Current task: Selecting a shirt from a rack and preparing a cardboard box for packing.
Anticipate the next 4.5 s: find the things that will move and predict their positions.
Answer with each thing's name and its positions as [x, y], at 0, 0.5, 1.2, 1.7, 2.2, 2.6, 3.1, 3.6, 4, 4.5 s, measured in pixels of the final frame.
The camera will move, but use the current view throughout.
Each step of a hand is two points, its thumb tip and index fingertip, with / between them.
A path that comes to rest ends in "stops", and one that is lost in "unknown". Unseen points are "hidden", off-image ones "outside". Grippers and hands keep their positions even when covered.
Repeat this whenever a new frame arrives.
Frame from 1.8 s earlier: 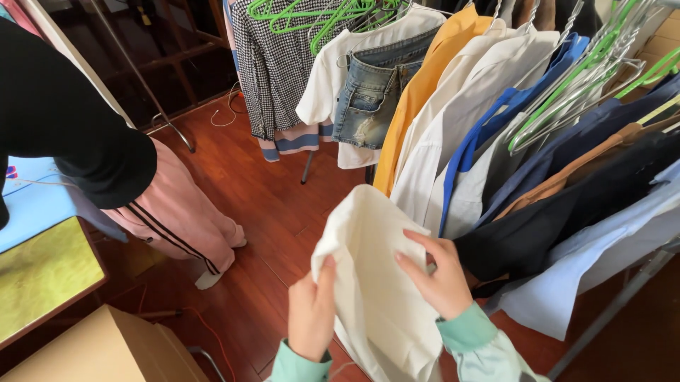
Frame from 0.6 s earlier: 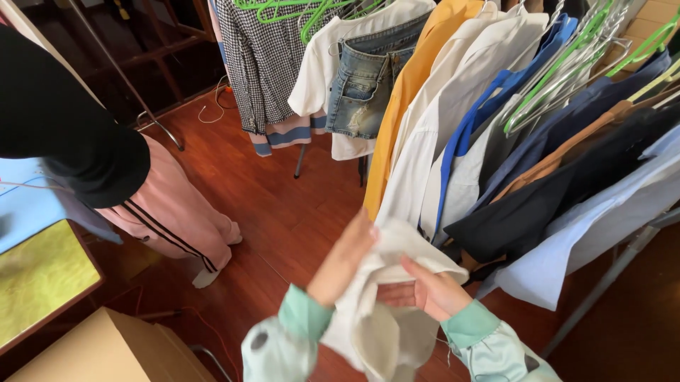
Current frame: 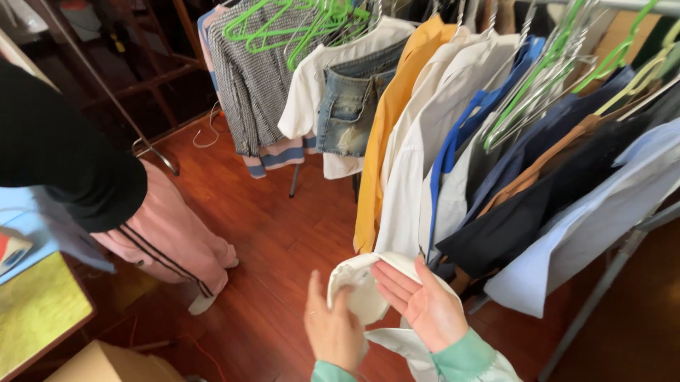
white collared shirt: [377, 297] [377, 260] [364, 240] [378, 268] [395, 286] [387, 299] [368, 290] [340, 279] [316, 251] [339, 299]
silver metal hanger: hidden [568, 80] [567, 74] [583, 69] [565, 180] [545, 316] [520, 349] [454, 296] [401, 274] [405, 281]
left hand: [343, 319]/[350, 285] [338, 225]/[327, 210] [335, 222]/[334, 211] [340, 246]/[338, 234] [366, 261]/[372, 242] [366, 254]/[374, 230] [354, 248]/[364, 227] [314, 235]/[328, 212] [384, 286]/[394, 258] [348, 261]/[336, 263]
right hand: [419, 257]/[383, 260] [487, 235]/[431, 244] [530, 92]/[541, 90] [562, 94]/[569, 84] [551, 211]/[556, 197] [578, 366]/[563, 338] outside [531, 362]/[504, 329] [436, 313]/[420, 292] [471, 303]/[448, 293]

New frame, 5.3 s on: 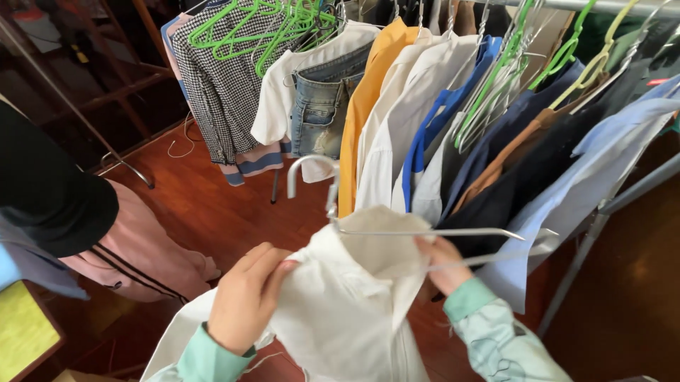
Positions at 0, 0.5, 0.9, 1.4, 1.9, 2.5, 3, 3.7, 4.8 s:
white collared shirt: [340, 308] [366, 264] [371, 280] [337, 301] [318, 325] [386, 336] [476, 380] outside [578, 231]
silver metal hanger: [351, 249] [338, 231] [363, 247] [343, 235] [353, 277] [445, 305] outside outside outside
light blue shirt: [579, 196] [579, 196] [579, 196] [579, 196] [579, 196] [579, 196] [579, 196] outside [559, 149]
left hand: [290, 262]/[289, 265] [287, 256]/[285, 252] [282, 267]/[300, 266] [288, 259]/[288, 251] [288, 287]/[290, 273] [326, 297]/[315, 288] [380, 298]/[373, 301] outside/[679, 172] [509, 134]/[520, 113]
right hand: [413, 240]/[406, 235] [508, 187]/[507, 186] [502, 193]/[523, 213] [370, 311]/[393, 324] [427, 281]/[415, 276] [515, 326]/[504, 320] outside outside outside

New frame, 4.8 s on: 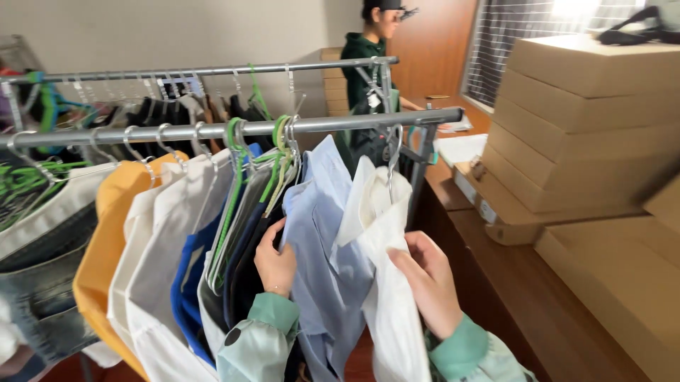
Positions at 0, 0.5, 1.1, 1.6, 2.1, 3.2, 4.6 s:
white collared shirt: [391, 276] [338, 258] [356, 258] [357, 260] [340, 251] [340, 251] hidden
silver metal hanger: [390, 191] [341, 156] [337, 163] [338, 155] [338, 155] hidden hidden
light blue shirt: [322, 249] [293, 234] [312, 251] [320, 260] [308, 278] hidden hidden
cardboard box with hinged lid: [622, 286] [622, 286] [622, 286] [622, 286] [622, 286] [622, 286] outside
left hand: [286, 242]/[287, 219] [273, 243]/[273, 219] [298, 258]/[297, 229] outside/[315, 365] outside [577, 280]/[585, 279] outside
right hand: [392, 249]/[395, 258] [337, 203]/[341, 206] [344, 261]/[345, 234] [353, 372]/[356, 379] outside outside outside

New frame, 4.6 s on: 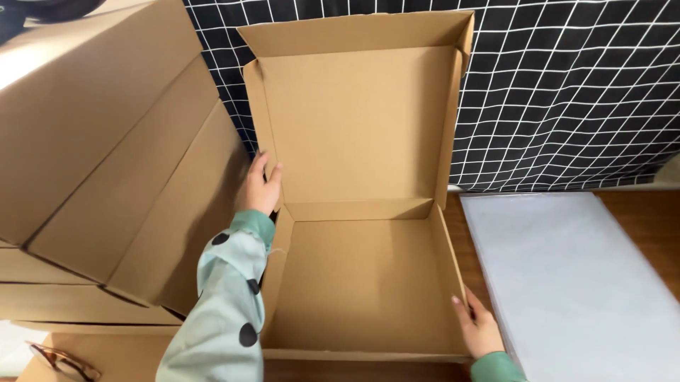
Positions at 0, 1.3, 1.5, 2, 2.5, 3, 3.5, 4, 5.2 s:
cardboard box with hinged lid: [361, 249] [344, 295] [352, 302] [360, 301] [368, 296] [362, 301] [353, 316] [363, 302] [375, 270]
left hand: [279, 165]/[268, 153] [210, 368]/[247, 341] [245, 375]/[247, 365] outside/[259, 370] [210, 361]/[217, 331] [224, 312]/[211, 274] [172, 266]/[206, 221] [218, 278]/[232, 261] [271, 301]/[270, 295]
right hand: [456, 300]/[459, 285] [497, 344]/[483, 332] [484, 356]/[479, 351] [487, 352]/[479, 354] [541, 307]/[562, 292] [556, 252]/[538, 240] [601, 227]/[555, 188] [549, 254]/[533, 245] [506, 315]/[489, 312]

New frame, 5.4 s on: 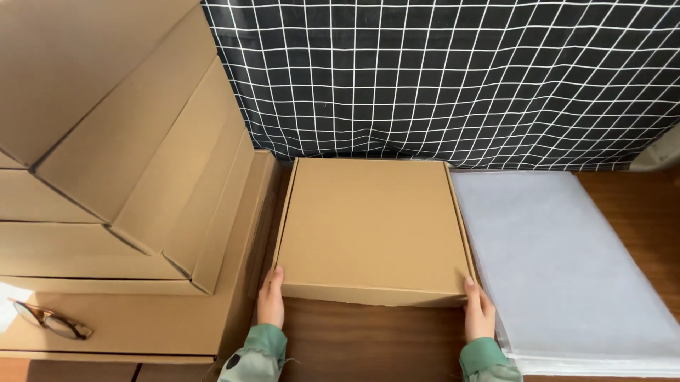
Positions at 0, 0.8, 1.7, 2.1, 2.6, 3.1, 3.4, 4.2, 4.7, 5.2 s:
cardboard box with hinged lid: [372, 230] [365, 270] [376, 335] [503, 319] outside outside outside outside outside outside
left hand: [278, 268]/[275, 267] [269, 357]/[262, 345] outside outside outside outside outside outside outside outside
right hand: [470, 279]/[468, 280] [490, 329]/[485, 321] outside outside outside unknown

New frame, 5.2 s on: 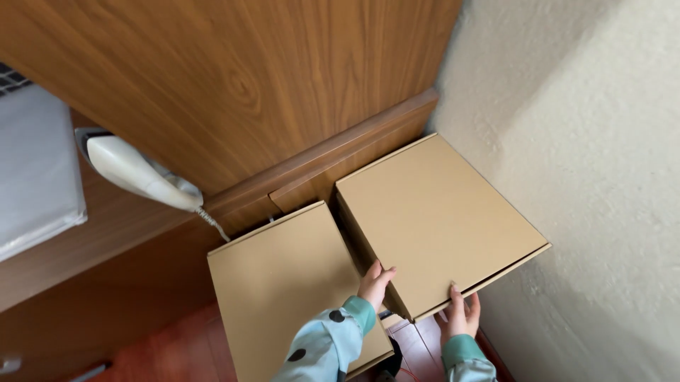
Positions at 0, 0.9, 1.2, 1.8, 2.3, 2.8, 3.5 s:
cardboard box with hinged lid: [436, 223] [414, 203] stops
left hand: [394, 269]/[377, 263] [385, 287]/[365, 272] [257, 328]/[249, 305] outside outside outside outside
right hand: [454, 289]/[473, 291] [465, 287]/[485, 288] [441, 292]/[448, 280] [240, 344]/[239, 335] [149, 358]/[148, 348] [140, 252]/[142, 247] [129, 222]/[131, 211]

